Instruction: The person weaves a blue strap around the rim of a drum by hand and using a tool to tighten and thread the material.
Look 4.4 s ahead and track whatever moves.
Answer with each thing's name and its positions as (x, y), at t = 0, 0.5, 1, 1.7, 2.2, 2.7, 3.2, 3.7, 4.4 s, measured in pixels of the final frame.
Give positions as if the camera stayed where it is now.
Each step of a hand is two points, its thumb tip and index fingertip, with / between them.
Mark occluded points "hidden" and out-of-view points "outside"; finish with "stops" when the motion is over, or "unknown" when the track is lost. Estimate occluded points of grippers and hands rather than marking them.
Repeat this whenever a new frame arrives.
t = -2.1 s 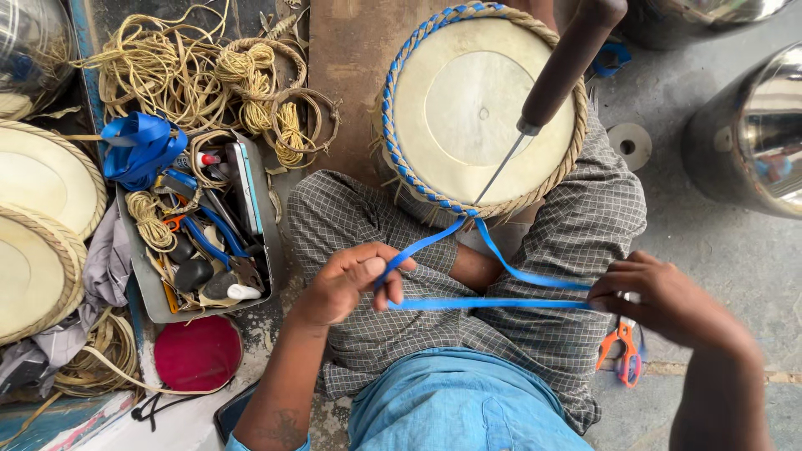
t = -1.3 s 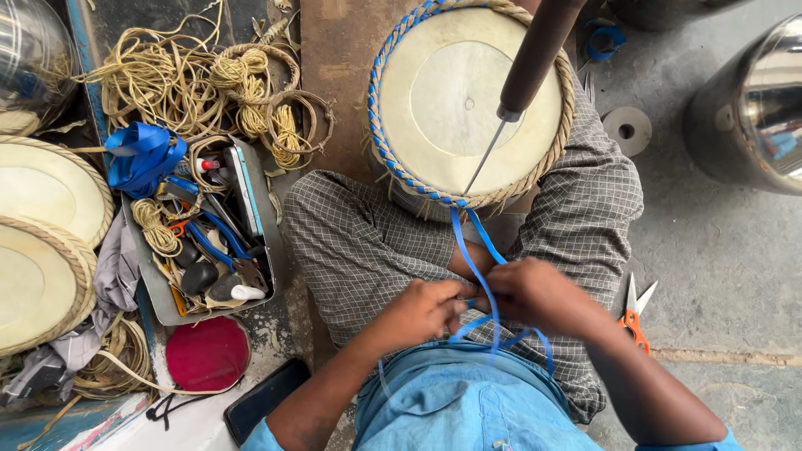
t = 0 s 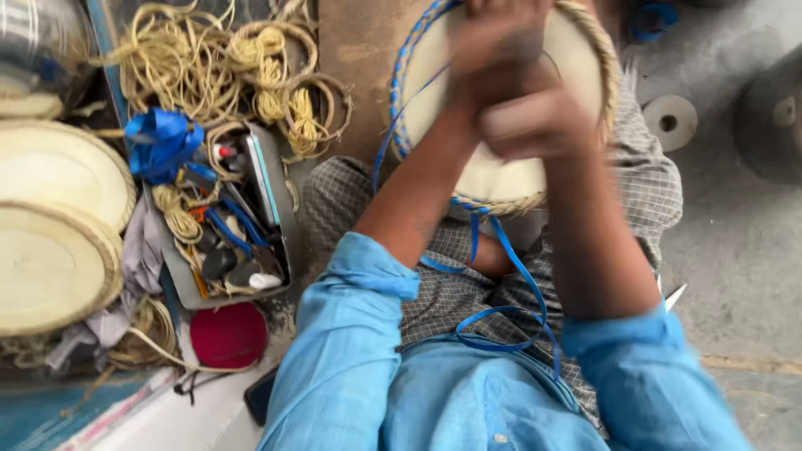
wooden-handled awl: (516, 69) (529, 77) (725, 197) hidden hidden hidden hidden hidden hidden
blue strap: hidden hidden (529, 284) (421, 289) (476, 303) (461, 278) (480, 258) (475, 241) (501, 221)
drum with braided rim: hidden hidden (510, 102) (503, 94) (503, 94) (503, 94) (503, 94) (503, 94) (497, 91)
right hand: (463, 114)/(453, 90) (524, 50)/(553, 8) (726, 156)/(762, 143) (441, 298)/(429, 299) (488, 306)/(455, 309) (511, 263)/(506, 247) (528, 150)/(529, 143) (506, 178)/(500, 158) (573, 130)/(570, 86)

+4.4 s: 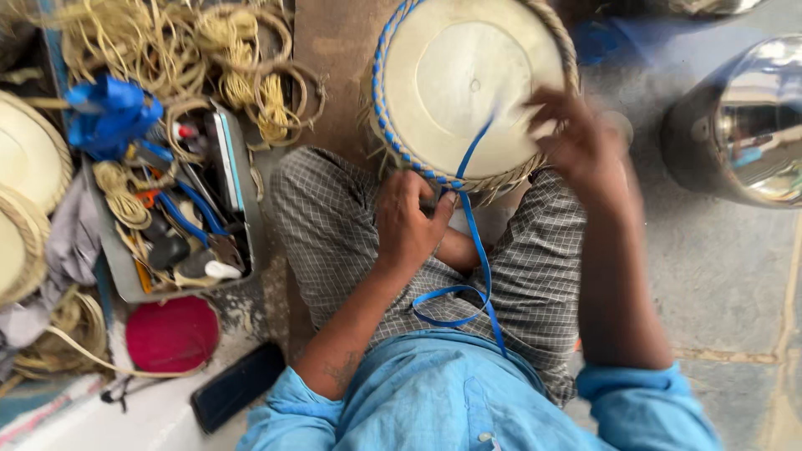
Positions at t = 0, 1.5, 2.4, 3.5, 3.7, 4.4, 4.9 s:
blue strap: (471, 219) (466, 213) (474, 219) (465, 217) (466, 223) (450, 236) (451, 255)
drum with braided rim: (474, 88) (477, 110) (485, 117) (472, 116) (479, 116) (485, 118) (485, 118)
left hand: (453, 194)/(429, 190) (450, 215)/(464, 198) (455, 220)/(474, 200) (463, 212)/(465, 191) (461, 212)/(463, 191) (435, 241)/(439, 259) (481, 296)/(488, 276)
right hand: (546, 133)/(545, 89) (596, 67)/(598, 77) unknown

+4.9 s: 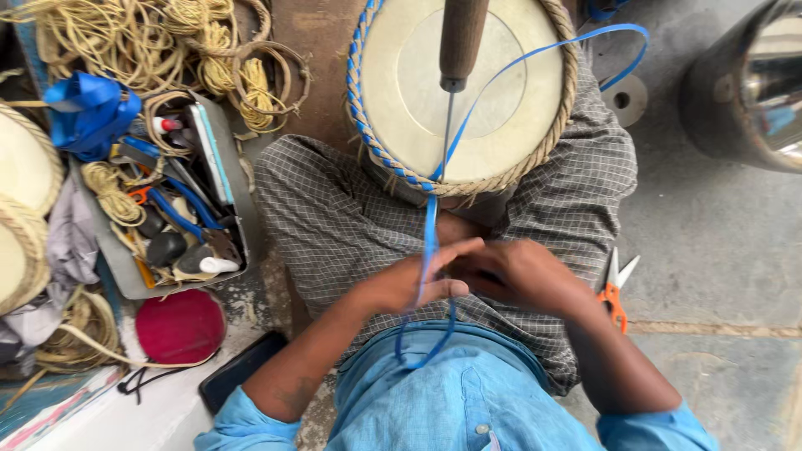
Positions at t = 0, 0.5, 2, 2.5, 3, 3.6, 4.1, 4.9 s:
wooden-handled awl: (455, 75) (455, 75) (589, 81) (501, 59) (680, 192) hidden hidden hidden
blue strap: (431, 232) (415, 229) hidden (449, 205) (450, 197) (421, 226) (415, 245) (427, 230)
drum with braided rim: (461, 80) (461, 80) hidden (479, 92) (480, 82) (463, 79) stops
left hand: (461, 273)/(469, 251) (452, 263)/(456, 269) unknown
right hand: (485, 289)/(492, 276) (465, 259)/(471, 249) (509, 86)/(554, 29) (481, 37)/outside (673, 164)/(697, 140) (453, 255)/(450, 236) (449, 224)/(439, 216) (414, 290)/(394, 284)

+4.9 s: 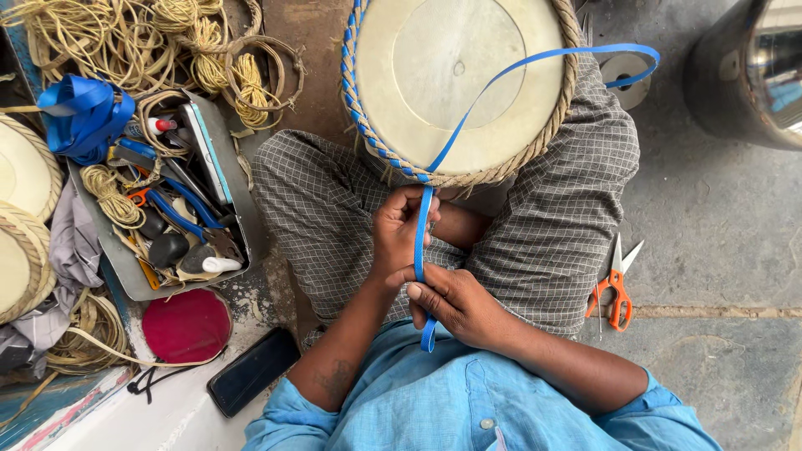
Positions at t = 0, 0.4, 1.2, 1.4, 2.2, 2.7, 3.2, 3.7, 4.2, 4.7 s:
blue strap: (422, 225) (424, 220) (415, 220) (398, 230) (413, 218) (439, 168) (443, 153) (460, 132) (495, 124) (511, 146)
left hand: (432, 201)/(435, 194) (424, 196)/(419, 183) (405, 296)/(412, 276) (358, 327)/(361, 315) (385, 294)/(414, 264) (410, 236)/(421, 240) (440, 199)/(432, 202) (435, 195)/(410, 176) (455, 196)/(436, 176) (451, 190)/(439, 177)
right hand: (410, 288)/(390, 282) (445, 252)/(467, 238) (445, 172)/(454, 148) (447, 163)/(459, 151) (465, 152)/(476, 147) outside (444, 172)/(457, 156) (470, 155)/(474, 142) (485, 142)/(484, 136) (451, 155)/(460, 159)

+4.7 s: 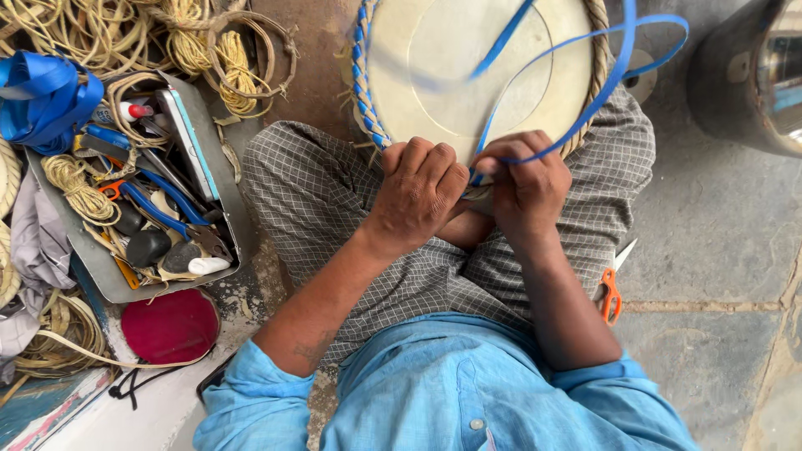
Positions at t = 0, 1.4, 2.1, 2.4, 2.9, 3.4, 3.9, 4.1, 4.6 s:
wooden-handled awl: hidden (646, 246) (649, 205) (660, 189) (669, 173) (659, 209) (635, 257) (559, 256) (558, 242)
blue strap: (545, 150) (523, 121) (520, 88) stops
drum with braided rim: (481, 70) (485, 78) (457, 62) (453, 56) (445, 51) (430, 49) (439, 50) stops
left hand: (469, 189)/(458, 175) (462, 204)/(477, 167) (460, 186)/(463, 171) (461, 181)/(464, 170) (464, 181)/(462, 170) (466, 181)/(459, 169) (472, 188)/(462, 172) stops
right hand: (475, 153)/(484, 158) (677, 239)/(661, 247) (555, 208)/(499, 179) (561, 204)/(495, 183) (565, 192)/(495, 175) (556, 203)/(498, 177) (544, 225)/(499, 189) (512, 210)/(483, 169) (515, 214)/(490, 172)

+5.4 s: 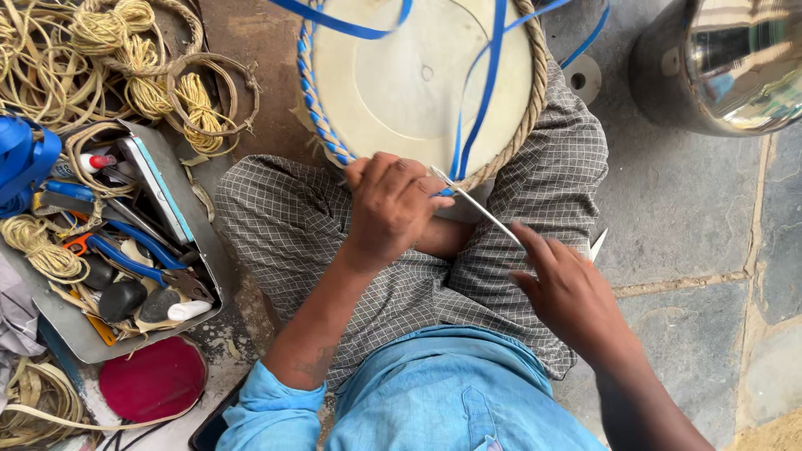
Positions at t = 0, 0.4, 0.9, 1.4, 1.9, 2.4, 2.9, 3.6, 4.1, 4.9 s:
wooden-handled awl: (539, 263) (506, 305) (516, 342) (516, 342) (516, 342) (516, 342) (516, 342) (516, 342) (502, 323) (488, 315)
blue strap: (486, 94) (486, 94) (474, 86) (401, 120) (524, 172) (501, 208) (453, 226) (423, 202) (372, 134) (376, 133)
drum with braided rim: (425, 78) (467, 98) stops
left hand: (452, 202)/(442, 187) (454, 157)/(446, 132) (475, 87)/(463, 78) (395, 95)/(405, 90) (508, 162)/(514, 142) (522, 234)/(522, 231) (497, 225)/(498, 201) (485, 242)/(469, 237) (408, 161)/(389, 169) (400, 152)/(381, 165)
right hand: (513, 276)/(518, 227) (481, 307)/(478, 301) (456, 171)/(480, 134) (675, 29)/(692, 15) (543, 173)/(519, 177) (507, 238)/(492, 230) (490, 247)/(475, 238) (485, 238)/(475, 232) (476, 331)/(465, 278) (466, 318)/(452, 278)

